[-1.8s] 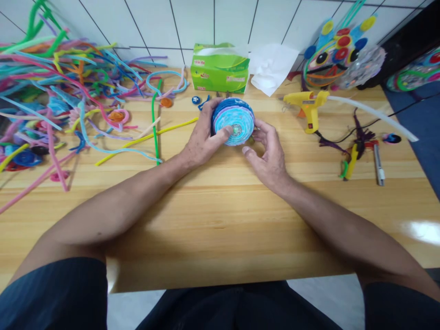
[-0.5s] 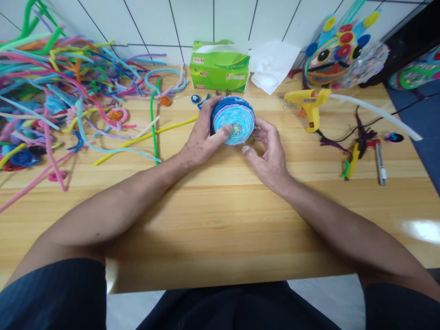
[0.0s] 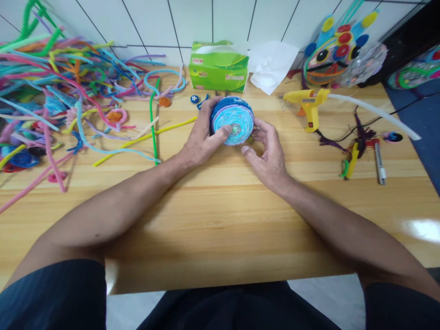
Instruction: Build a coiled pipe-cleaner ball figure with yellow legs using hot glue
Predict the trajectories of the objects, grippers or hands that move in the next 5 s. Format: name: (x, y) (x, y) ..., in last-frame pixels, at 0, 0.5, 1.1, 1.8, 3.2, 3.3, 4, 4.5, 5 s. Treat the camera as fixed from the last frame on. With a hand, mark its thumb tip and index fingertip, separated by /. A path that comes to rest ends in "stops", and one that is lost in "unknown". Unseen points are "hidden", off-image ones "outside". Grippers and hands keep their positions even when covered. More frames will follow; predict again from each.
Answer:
blue coiled pipe-cleaner ball figure: (232, 121) (232, 121) (232, 121) (232, 122) (230, 130) (230, 130) (230, 130) (230, 130) (234, 121)
left hand: (231, 131)/(223, 101) (230, 131)/(224, 101) (227, 129)/(223, 101) (225, 123)/(225, 102) (195, 93)/(202, 93) (190, 92)/(196, 98) (215, 152)/(195, 128) (222, 157)/(204, 114) (233, 140)/(216, 101)
right hand: (238, 150)/(250, 121) (238, 150)/(250, 121) (240, 149)/(250, 121) (239, 148)/(249, 121) (278, 154)/(279, 158) (277, 155)/(277, 158) (263, 160)/(262, 157) (263, 161)/(265, 147) (240, 139)/(246, 115)

